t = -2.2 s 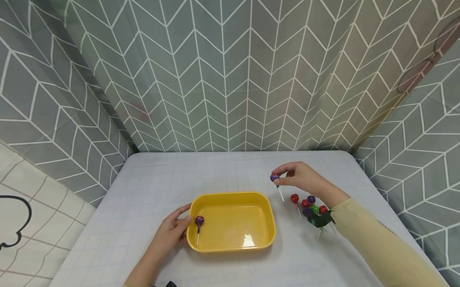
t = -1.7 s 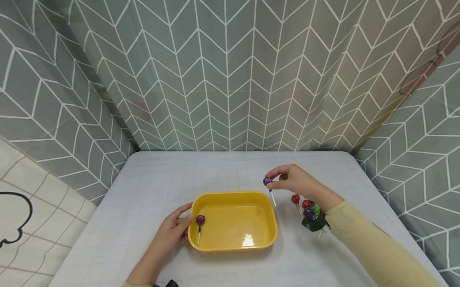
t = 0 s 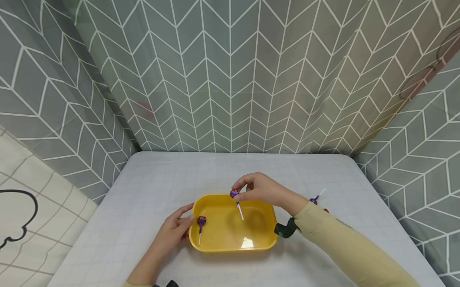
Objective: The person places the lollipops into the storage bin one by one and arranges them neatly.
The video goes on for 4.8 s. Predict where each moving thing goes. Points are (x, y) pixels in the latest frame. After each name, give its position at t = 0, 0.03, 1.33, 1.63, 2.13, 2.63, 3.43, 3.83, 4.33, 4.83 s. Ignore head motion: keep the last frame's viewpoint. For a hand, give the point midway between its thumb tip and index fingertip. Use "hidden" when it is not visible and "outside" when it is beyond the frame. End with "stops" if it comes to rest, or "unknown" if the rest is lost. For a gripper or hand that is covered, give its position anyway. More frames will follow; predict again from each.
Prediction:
purple lollipop: (235, 196) (234, 196) (217, 201) (211, 203) (209, 208) (210, 209) (210, 214) stops
right hand: (232, 197) (231, 197) (212, 203) (207, 205) (204, 210) (206, 212) (208, 217) stops

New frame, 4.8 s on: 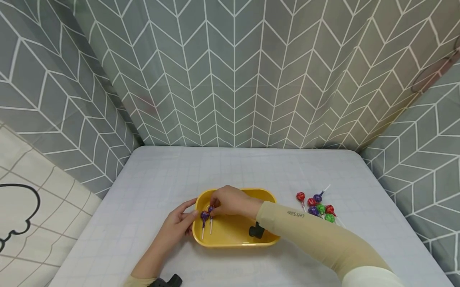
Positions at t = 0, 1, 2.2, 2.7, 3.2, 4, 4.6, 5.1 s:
right hand: (209, 213) (208, 213) (210, 209) (212, 203) (217, 196) (227, 187) (241, 179) (255, 175)

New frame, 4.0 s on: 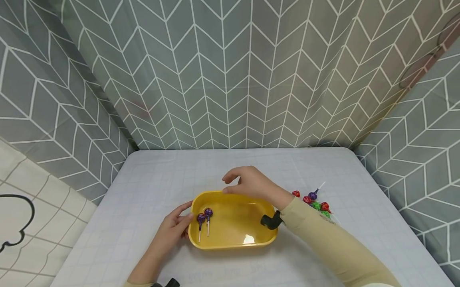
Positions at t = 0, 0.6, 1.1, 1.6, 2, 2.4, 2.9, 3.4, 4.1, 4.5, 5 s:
right hand: (221, 189) (235, 180) (248, 175) (260, 171) (270, 171) (283, 173) (296, 174) (306, 178) (314, 191) (313, 195) (314, 195)

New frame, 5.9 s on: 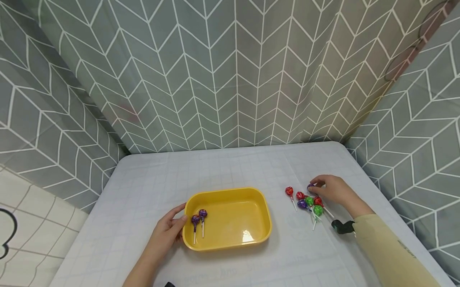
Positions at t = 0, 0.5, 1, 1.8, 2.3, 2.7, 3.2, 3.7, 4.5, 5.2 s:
purple lollipop: (311, 187) (311, 188) (312, 188) (315, 183) (306, 176) (297, 177) (284, 178) (265, 183) (246, 189) (231, 193)
right hand: (310, 188) (310, 187) (310, 190) (313, 183) (305, 176) (295, 175) (281, 177) (263, 182) (243, 189) (227, 193)

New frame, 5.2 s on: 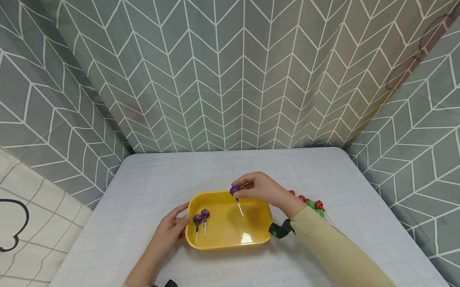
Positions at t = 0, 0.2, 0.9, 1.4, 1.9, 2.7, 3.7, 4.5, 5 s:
purple lollipop: (235, 193) (229, 194) (217, 200) (214, 205) (213, 211) (212, 217) stops
right hand: (231, 193) (226, 195) (213, 202) (211, 208) (209, 214) (209, 221) (207, 220) (209, 214) (212, 205)

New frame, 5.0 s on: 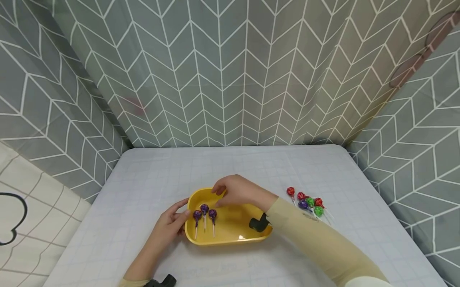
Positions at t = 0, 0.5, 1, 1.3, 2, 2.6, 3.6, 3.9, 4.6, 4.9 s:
right hand: (212, 202) (218, 192) (227, 183) (235, 180) (264, 178) (280, 181) (299, 193) (303, 196) (306, 199) (306, 200)

